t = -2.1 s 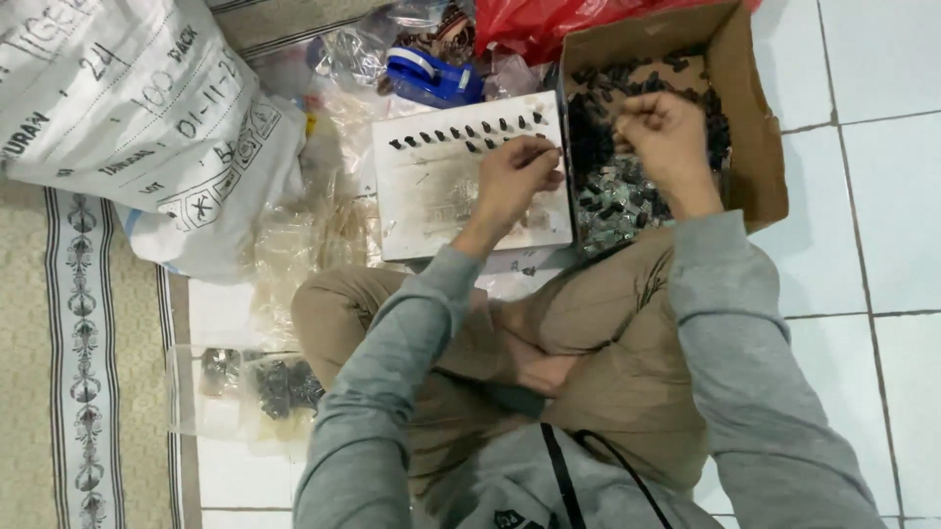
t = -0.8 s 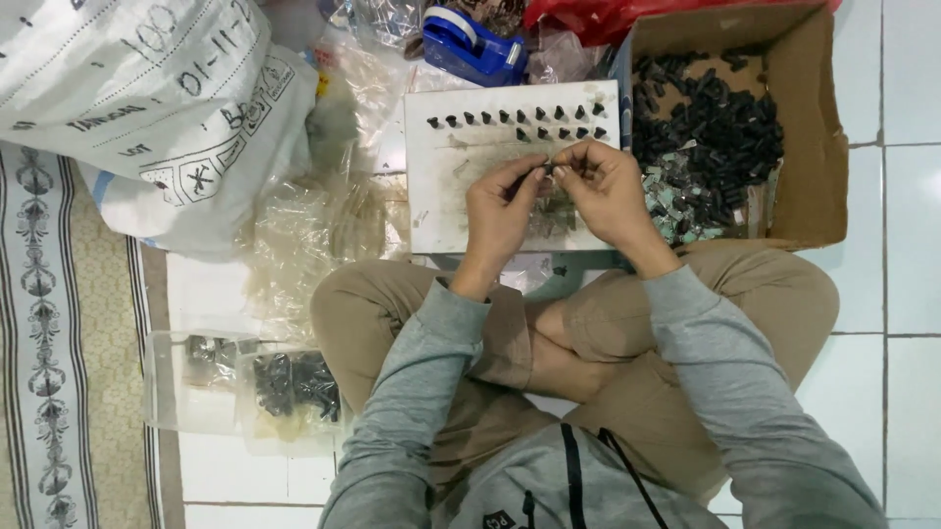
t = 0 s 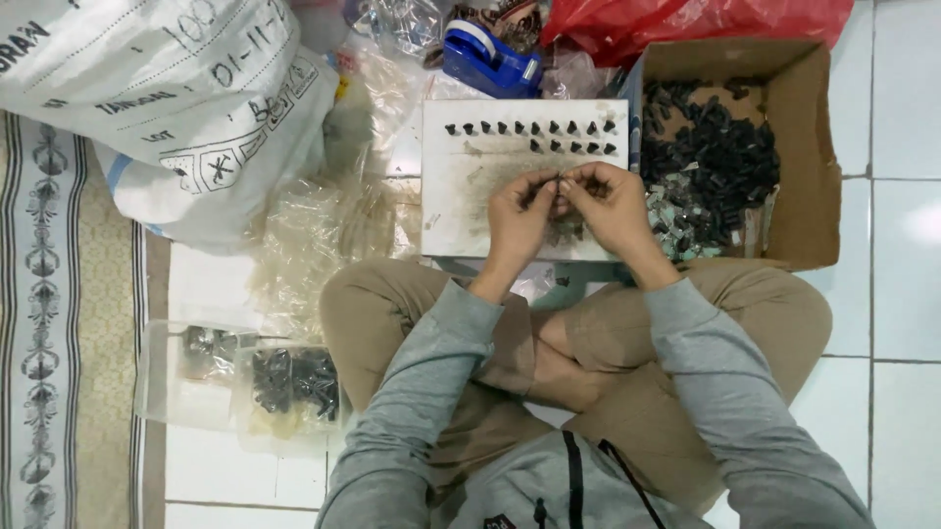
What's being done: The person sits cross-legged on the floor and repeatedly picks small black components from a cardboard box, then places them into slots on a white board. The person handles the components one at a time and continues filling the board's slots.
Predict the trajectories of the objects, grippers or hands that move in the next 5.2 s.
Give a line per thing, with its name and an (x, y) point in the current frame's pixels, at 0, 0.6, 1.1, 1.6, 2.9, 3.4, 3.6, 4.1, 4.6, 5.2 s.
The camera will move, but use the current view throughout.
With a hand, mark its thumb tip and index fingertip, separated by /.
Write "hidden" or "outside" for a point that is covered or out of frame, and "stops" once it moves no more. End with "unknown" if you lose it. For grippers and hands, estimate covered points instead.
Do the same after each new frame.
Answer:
small black component: (560, 178) (526, 142) (525, 143) (523, 148) stops
small black component: hidden hidden hidden hidden hidden hidden hidden (715, 150) (565, 172) (580, 171)
left hand: (548, 183)/(553, 172) (512, 186)/(499, 149) (509, 180)/(501, 144) (518, 179)/(506, 147) (710, 152)/(714, 141) (715, 155)/(709, 157) (710, 166)/(704, 170) (712, 152)/(713, 147) (557, 177)/(562, 167) (570, 174)/(574, 163)
right hand: (562, 185)/(561, 179) (525, 145)/(527, 140) (524, 147)/(524, 140) (530, 148)/(531, 139) (712, 167)/(708, 165) (731, 158)/(723, 172) (737, 165)/(733, 178) (755, 123)/(751, 128) (614, 175)/(612, 168) (591, 167)/(588, 166)

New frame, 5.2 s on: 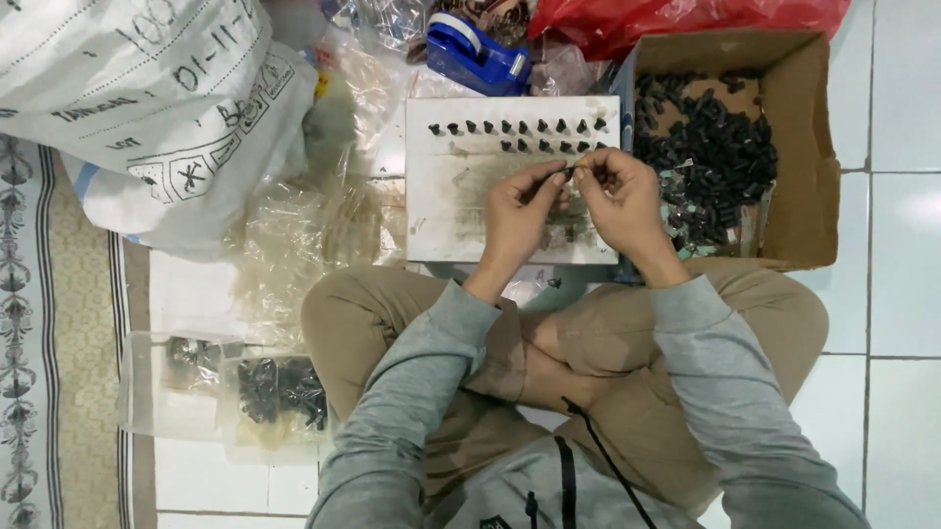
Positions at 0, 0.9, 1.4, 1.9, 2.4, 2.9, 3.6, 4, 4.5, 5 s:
small black component: (568, 172) (571, 166) (570, 173) (569, 169) (571, 175) (574, 180) (569, 167) (558, 176) (486, 142) (485, 140)
left hand: (558, 175)/(562, 163) (559, 170)/(567, 160) (558, 177)/(565, 167) (561, 177)/(562, 163) (559, 176)/(564, 166) (572, 181)/(579, 171) (555, 172)/(559, 162) (542, 185)/(544, 169) (472, 210)/(451, 158) (472, 193)/(458, 148)
right hand: (578, 168)/(576, 167) (580, 171)/(580, 162) (576, 175)/(575, 174) (577, 172)/(574, 166) (581, 176)/(577, 170) (587, 183)/(578, 176) (571, 176)/(577, 154) (560, 182)/(564, 168) (481, 147)/(472, 145) (480, 145)/(472, 144)

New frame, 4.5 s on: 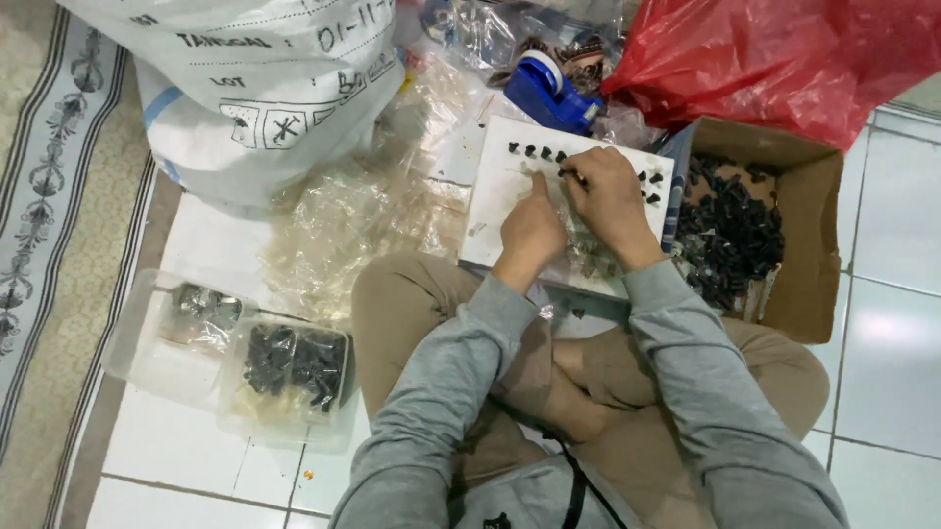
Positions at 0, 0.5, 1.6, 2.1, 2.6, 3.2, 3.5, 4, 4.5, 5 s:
small black component: hidden hidden hidden hidden hidden hidden hidden (689, 237) (636, 208) (645, 208)
left hand: (548, 226)/(534, 177) (552, 212)/(542, 170) (628, 221)/(633, 195) (721, 238)/(736, 229) (710, 225)/(717, 223) (739, 235)/(739, 229) (734, 225)/(732, 222) (699, 244)/(702, 235) (640, 212)/(641, 201) (646, 209)/(648, 200)
right hand: (568, 174)/(563, 170) (560, 172)/(554, 170) (763, 231)/(770, 223) (740, 260)/(737, 252) (728, 233)/(725, 224) (760, 233)/(750, 237) (740, 220)/(732, 232) (792, 211)/(782, 209) (665, 213)/(658, 212) (667, 207)/(659, 208)

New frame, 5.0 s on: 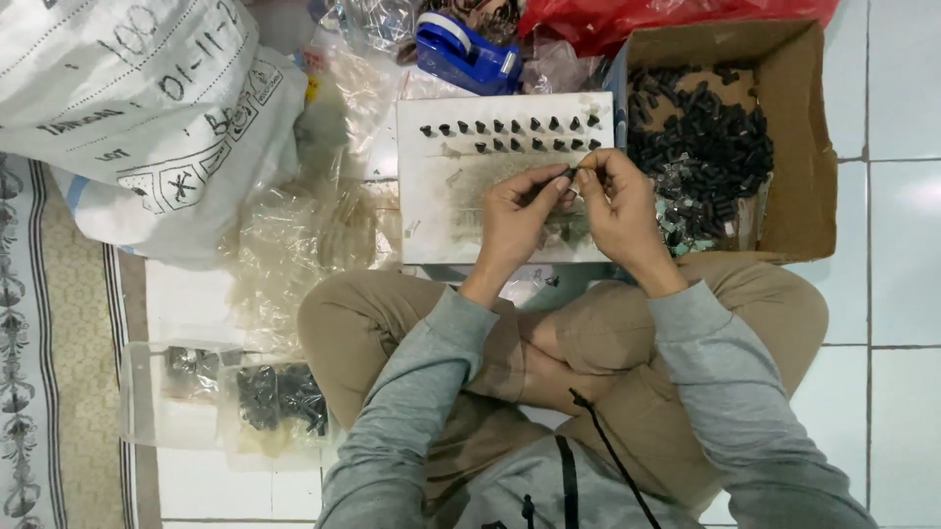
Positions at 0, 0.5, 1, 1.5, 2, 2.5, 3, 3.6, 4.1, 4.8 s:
small black component: (570, 173) (575, 181) (565, 177) (519, 157) (460, 140) stops
left hand: (564, 178)/(567, 166) (574, 189)/(578, 175) (562, 183)/(562, 171) (504, 175)/(510, 158) (461, 186)/(441, 157) (461, 179)/(449, 151) (462, 173)/(447, 158) (695, 192)/(706, 175) (692, 152)/(692, 151) (716, 145)/(706, 144)
right hand: (588, 169)/(581, 172) (586, 186)/(581, 184) (569, 184)/(565, 178) (523, 162)/(523, 155) (454, 142)/(453, 140) (461, 146)/(459, 141) (535, 118)/(547, 106) (756, 181)/(741, 168) (685, 161)/(687, 169) (740, 147)/(729, 146)

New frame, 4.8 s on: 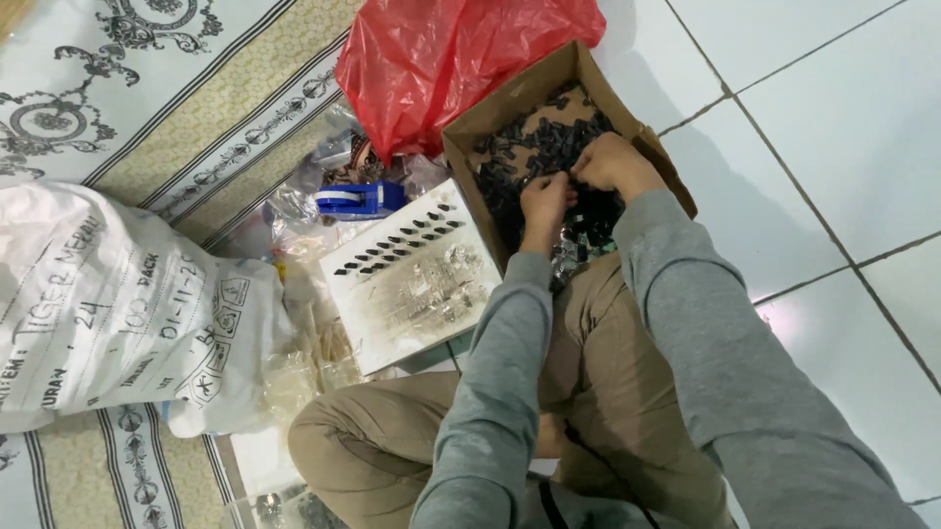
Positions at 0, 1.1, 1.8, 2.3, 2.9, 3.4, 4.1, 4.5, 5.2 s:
small black component: hidden (544, 193) (409, 276) (407, 275) (409, 274) (413, 275) (382, 283) (341, 289) (344, 284)
left hand: (566, 179)/(566, 178) (540, 200)/(542, 189) (400, 285)/(403, 272) (394, 286)/(394, 273) (398, 287)/(397, 274) (394, 289)/(395, 277) (359, 326)/(351, 298) (353, 351)/(333, 318) (368, 328)/(344, 296)
right hand: (578, 175)/(578, 175) (581, 150)/(587, 149) (412, 276)/(408, 275) (404, 274)/(402, 275) (409, 275)/(411, 273) (421, 268)/(423, 274) (376, 283)/(376, 280) (339, 292)/(334, 289) (344, 288)/(339, 288)

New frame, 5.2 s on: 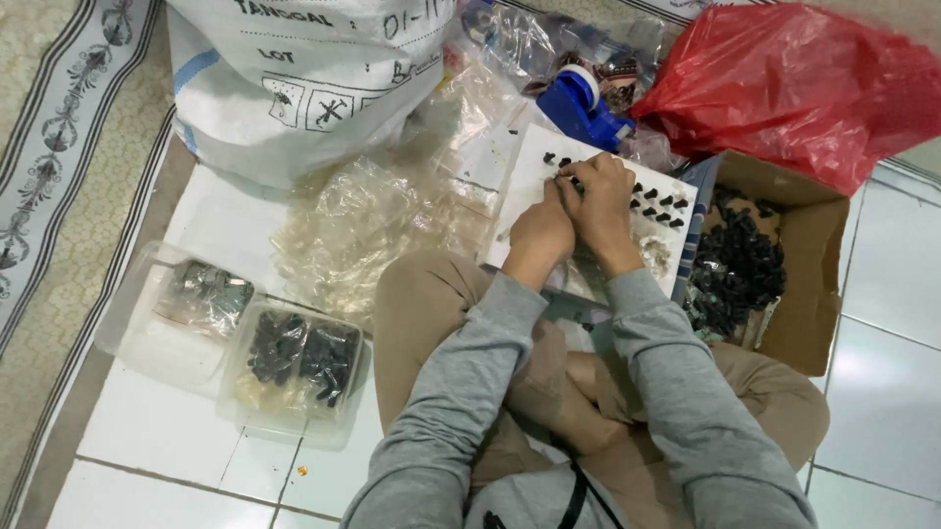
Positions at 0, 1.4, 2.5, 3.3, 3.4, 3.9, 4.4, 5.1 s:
small black component: hidden hidden hidden hidden hidden hidden (765, 288) (655, 265)
left hand: (556, 236)/(545, 185) (646, 334)/(651, 314) (704, 307)/(708, 304) (721, 292)/(715, 282) (720, 294)/(716, 284) (715, 290)/(715, 278) (762, 291)/(770, 282) (652, 269)/(654, 256)
right hand: (562, 181)/(564, 178) (775, 354)/(767, 348) (805, 368)/(797, 358) (756, 300)/(750, 293) (756, 286)/(750, 281) (714, 273)/(708, 278) (758, 269)/(764, 264) (684, 279)/(690, 268)

